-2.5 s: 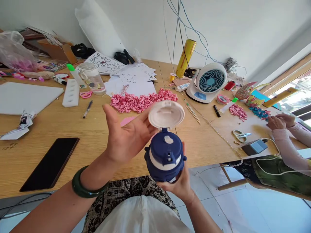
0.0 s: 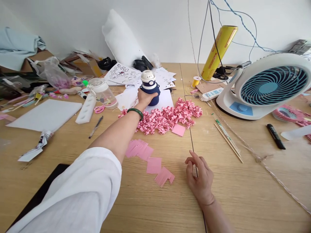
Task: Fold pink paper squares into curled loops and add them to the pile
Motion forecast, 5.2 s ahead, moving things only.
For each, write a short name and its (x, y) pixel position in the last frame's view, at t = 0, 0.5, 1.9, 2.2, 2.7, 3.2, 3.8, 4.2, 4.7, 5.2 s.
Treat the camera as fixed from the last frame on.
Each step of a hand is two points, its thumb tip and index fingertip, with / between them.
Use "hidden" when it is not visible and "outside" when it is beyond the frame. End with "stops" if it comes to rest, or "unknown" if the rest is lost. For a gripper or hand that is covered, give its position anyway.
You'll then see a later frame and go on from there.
navy blue bottle with white flip lid: (150, 89) (150, 92) (150, 96) stops
pink paper square with cut fringe: (165, 177) (165, 177) (166, 161) (171, 161) (168, 165) (167, 165) (167, 165) (166, 166) (166, 164) (167, 163)
left hand: (156, 94)/(144, 87) (153, 97)/(140, 86) (164, 156)/(167, 155) (170, 160)/(171, 159) (165, 159)/(167, 159) stops
right hand: (190, 162)/(190, 150) (190, 162)/(189, 150) (166, 159)/(170, 161) (170, 154)/(173, 156) (169, 158)/(170, 161) (167, 159)/(168, 163) (167, 158)/(169, 162) (164, 161)/(169, 162) stops

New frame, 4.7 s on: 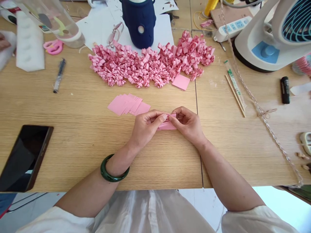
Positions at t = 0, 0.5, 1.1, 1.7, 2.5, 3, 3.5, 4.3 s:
pink paper square with cut fringe: (168, 121) (169, 120) (167, 122) (168, 118) (172, 115) (173, 117) stops
left hand: (168, 115)/(171, 116) (169, 115)/(171, 116) (168, 115)/(168, 116) (167, 114)/(167, 115) (163, 110)/(167, 114) (165, 111)/(168, 114) stops
right hand: (166, 118)/(172, 118) (167, 118)/(171, 119) (168, 115)/(170, 119) (171, 114)/(171, 116) (172, 112)/(173, 114) (170, 113)/(173, 116) stops

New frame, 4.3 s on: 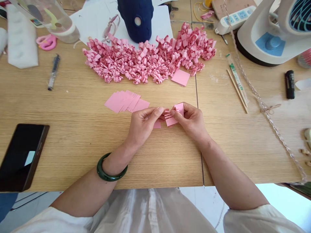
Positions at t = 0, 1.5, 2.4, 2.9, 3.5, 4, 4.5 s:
pink paper square with cut fringe: (173, 115) (168, 117) (165, 119) (168, 114) (167, 114) (167, 117) (168, 114)
left hand: (165, 107)/(169, 109) (168, 112)/(160, 116) (168, 113)/(157, 118) (165, 108)/(168, 109) (164, 110)/(167, 109) (166, 112)/(166, 112) (166, 110)/(165, 109)
right hand: (168, 110)/(171, 113) (175, 107)/(167, 111) (167, 113)/(168, 117) (171, 107)/(171, 113) (166, 112)/(168, 114) (165, 114)/(167, 116) (172, 106)/(171, 113)

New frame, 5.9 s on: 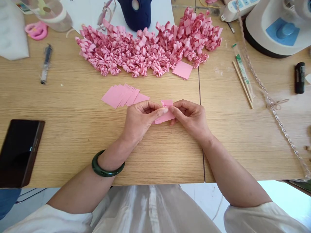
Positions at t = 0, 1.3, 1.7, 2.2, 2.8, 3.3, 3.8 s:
left hand: (168, 108)/(162, 109) (167, 107)/(163, 109) (166, 105)/(163, 106) (168, 108)/(162, 108) (168, 107)/(167, 105) (167, 108)/(163, 107) (171, 113)/(165, 109)

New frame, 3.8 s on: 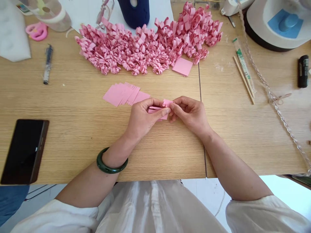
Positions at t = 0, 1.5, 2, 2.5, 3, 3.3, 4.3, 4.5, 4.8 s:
pink paper square with cut fringe: (162, 109) (163, 114) (169, 108) (174, 106) (177, 106) (175, 104) (178, 108) stops
left hand: (172, 109)/(166, 106) (169, 104)/(168, 104) (166, 102)/(164, 102) (167, 99)/(168, 103) (169, 103)/(168, 105) (167, 102)/(166, 104) (169, 104)/(170, 105) (170, 105)/(169, 105) (171, 106)/(169, 107)
right hand: (167, 103)/(170, 109) (164, 107)/(168, 111) (174, 96)/(178, 103) (170, 101)/(176, 106) (170, 102)/(176, 106) (170, 102)/(173, 99) (168, 103)/(173, 106) stops

